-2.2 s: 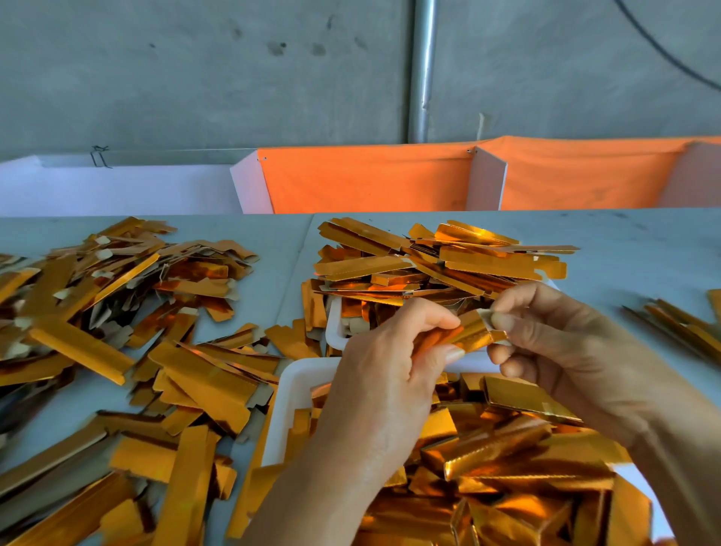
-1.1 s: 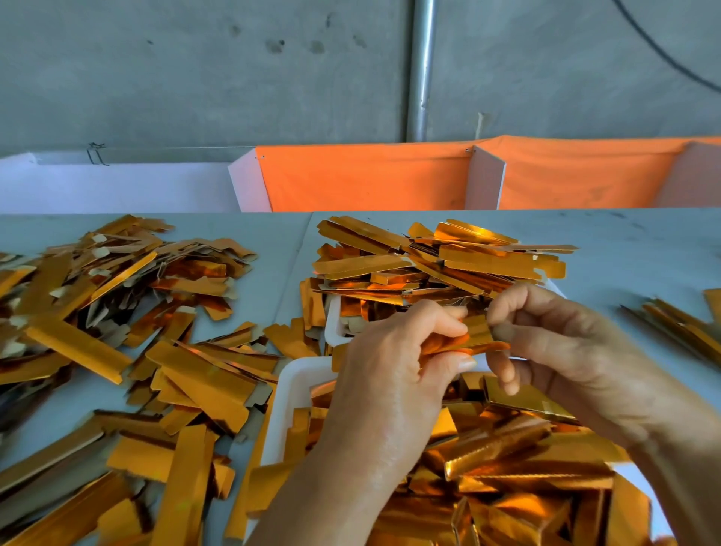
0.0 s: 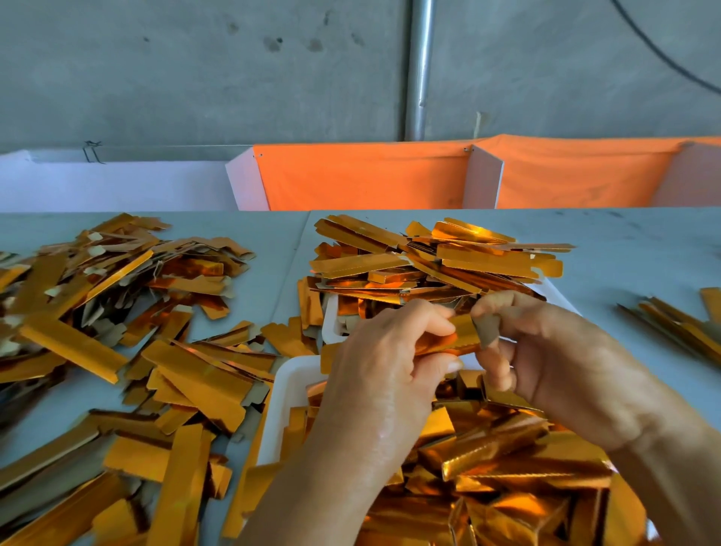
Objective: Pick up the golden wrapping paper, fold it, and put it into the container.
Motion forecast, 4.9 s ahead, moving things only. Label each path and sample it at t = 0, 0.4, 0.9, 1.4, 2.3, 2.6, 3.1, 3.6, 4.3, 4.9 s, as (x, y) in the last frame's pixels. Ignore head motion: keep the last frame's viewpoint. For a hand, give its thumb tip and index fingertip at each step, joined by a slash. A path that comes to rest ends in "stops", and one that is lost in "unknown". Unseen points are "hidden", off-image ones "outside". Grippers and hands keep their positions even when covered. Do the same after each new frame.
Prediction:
golden paper box: (446, 337) (447, 341) (447, 342) (455, 341) (464, 348) (418, 307) (467, 333) (449, 335) (459, 342) (455, 341)
left hand: (467, 354)/(464, 326) (471, 359)/(468, 327) (468, 361)/(467, 329) (471, 361)/(469, 334) (477, 364)/(500, 350) (451, 305)/(400, 275) (459, 327)/(477, 283) (495, 355)/(462, 280) (467, 337)/(478, 306) (498, 352)/(478, 310)
right hand: (494, 320)/(475, 323) (485, 339)/(472, 324) (470, 353)/(477, 326) (491, 327)/(490, 331) (499, 324)/(447, 330) (444, 387)/(468, 365) (500, 279)/(470, 296) (476, 320)/(465, 322) (484, 350)/(460, 334) (484, 329)/(465, 328)

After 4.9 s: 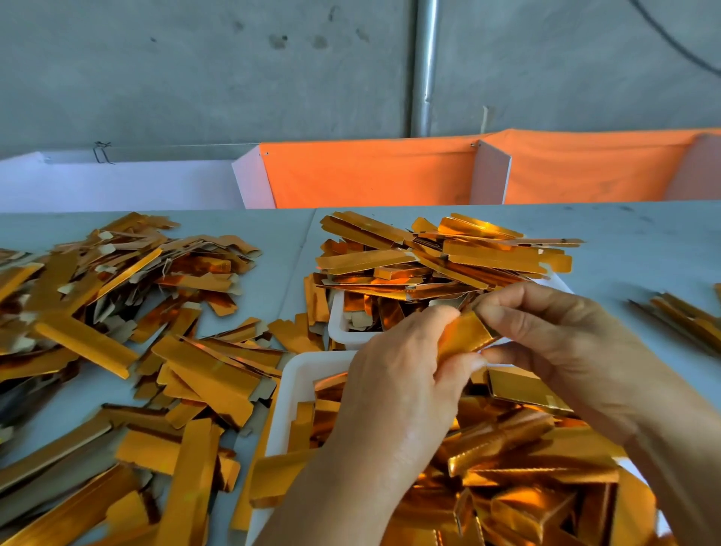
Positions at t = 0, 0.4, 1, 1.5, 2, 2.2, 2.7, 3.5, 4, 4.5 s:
golden paper box: (462, 335) (456, 336) (461, 351) (455, 350) (457, 354) (457, 352) (460, 355) (466, 346) (492, 361) (524, 402)
left hand: (505, 346)/(485, 304) (490, 343)/(482, 314) (498, 368)/(489, 307) (490, 368)/(484, 313) (494, 374)/(489, 314) (490, 373)/(476, 321) (487, 372)/(473, 333) (500, 365)/(479, 328) (497, 335)/(471, 317) (440, 312)/(432, 327)
right hand: (491, 323)/(471, 323) (514, 329)/(481, 314) (474, 352)/(486, 345) (483, 343)/(472, 334) (480, 353)/(474, 338) (485, 349)/(479, 335) (468, 353)/(475, 337) (511, 339)/(480, 322) (552, 365)/(514, 349) (550, 336)/(541, 340)

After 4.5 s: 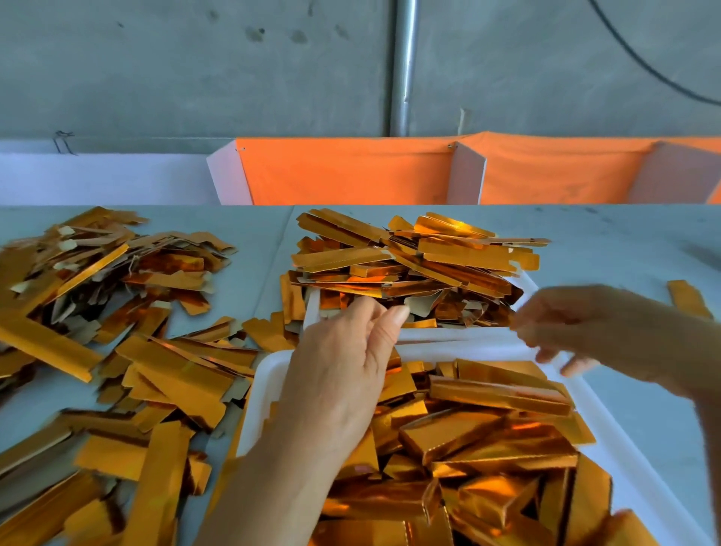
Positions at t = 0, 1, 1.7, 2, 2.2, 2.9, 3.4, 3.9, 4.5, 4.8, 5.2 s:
golden paper box: hidden hidden (390, 259) (425, 290) (437, 305) (450, 380) stops
golden paper box blank: (340, 258) (340, 258) (340, 258) (340, 258) (340, 258) (340, 258) (340, 258) (340, 264) (419, 307) (444, 307) (464, 307)
left hand: (411, 308)/(404, 324) (401, 323)/(409, 325) (395, 315)/(400, 304) (402, 306)/(377, 255) (408, 306)/(412, 274) (465, 369)/(453, 365) (427, 323)/(431, 326) (393, 315)/(405, 303) (421, 355)/(396, 303) (467, 338)/(434, 298) (474, 332)/(471, 315)
right hand: (516, 331)/(508, 335) (415, 281)/(412, 280) (379, 264)/(378, 241) (457, 247)/(436, 227) (471, 269)/(445, 246) (474, 331)/(473, 340) (434, 259)/(427, 239) (372, 262)/(360, 259) (428, 313)/(401, 297) (491, 267)/(444, 280) (525, 304)/(494, 307)

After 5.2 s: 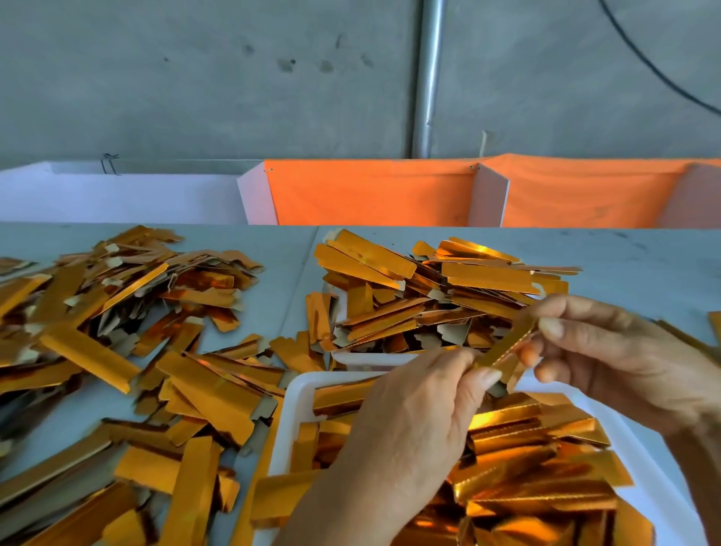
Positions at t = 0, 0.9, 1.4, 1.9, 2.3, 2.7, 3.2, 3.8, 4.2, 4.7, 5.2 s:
golden paper box blank: (504, 347) (507, 342) (492, 356) (490, 361) (467, 347) (471, 351) (470, 340) (478, 345) (459, 341) (450, 344) (451, 344)
left hand: (509, 367)/(502, 346) (475, 376)/(480, 343) (524, 400)/(489, 331) (483, 368)/(468, 375) (462, 350)/(457, 356) (465, 354)/(462, 332) (500, 380)/(468, 314) (482, 363)/(474, 336) (477, 374)/(470, 311) (461, 369)/(475, 325) (460, 374)/(466, 320)
right hand: (560, 340)/(527, 340) (536, 349)/(518, 333) (538, 354)/(543, 342) (545, 343)/(503, 322) (552, 340)/(500, 308) (523, 337)/(500, 331) (538, 335)/(523, 337) (510, 353)/(491, 330) (537, 344)/(490, 328) (504, 344)/(493, 330) (508, 358)/(488, 327)

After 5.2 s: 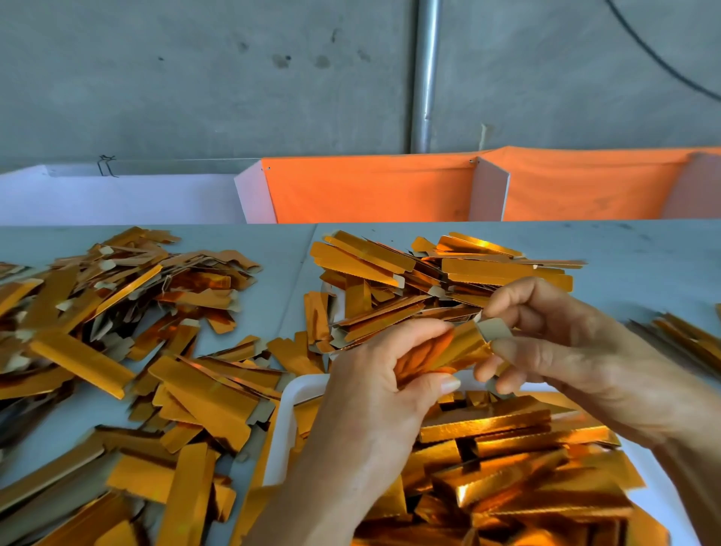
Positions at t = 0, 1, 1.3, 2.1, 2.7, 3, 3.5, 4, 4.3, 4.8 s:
golden paper box blank: (447, 352) (449, 352) (452, 354) (455, 362) (451, 356) (455, 361) (455, 362) (456, 367) (467, 361) (478, 365)
left hand: (461, 376)/(466, 319) (463, 378)/(469, 324) (462, 379)/(471, 321) (462, 380)/(473, 320) (463, 375)/(470, 316) (465, 378)/(476, 318) (466, 381)/(473, 318) (462, 380)/(479, 320) (458, 380)/(474, 316) (469, 392)/(487, 324)
right hand: (512, 360)/(490, 327) (489, 329)/(492, 331) (514, 348)/(491, 332) (483, 367)/(485, 347) (506, 353)/(474, 330) (505, 362)/(483, 336) (493, 357)/(485, 339) (471, 369)/(475, 345) (496, 338)/(486, 335) (522, 346)/(491, 335)

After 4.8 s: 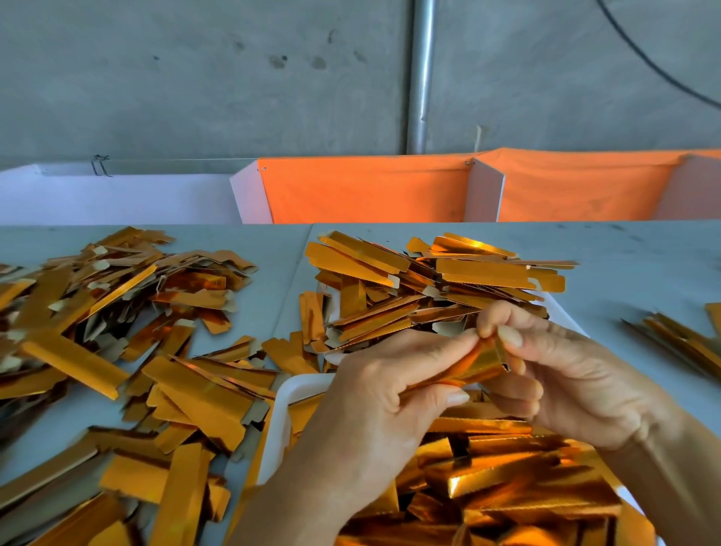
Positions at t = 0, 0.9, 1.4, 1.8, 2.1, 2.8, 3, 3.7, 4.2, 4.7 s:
golden paper box blank: (471, 364) (481, 355) (461, 352) (457, 364) (469, 363) (451, 343) (464, 347) (450, 339) (457, 343) (456, 343)
left hand: (462, 390)/(480, 323) (476, 386)/(493, 317) (470, 372)/(475, 268) (427, 369)/(496, 271) (492, 378)/(520, 331) (457, 346)/(428, 270) (494, 372)/(462, 308) (475, 359)/(452, 278) (468, 400)/(445, 328) (476, 356)/(463, 293)
right hand: (512, 345)/(484, 335) (519, 349)/(474, 326) (513, 326)/(458, 357) (481, 355)/(456, 338) (487, 354)/(467, 342) (503, 323)/(500, 322) (493, 333)/(489, 328) (471, 344)/(451, 341) (471, 322)/(438, 340) (476, 346)/(457, 341)

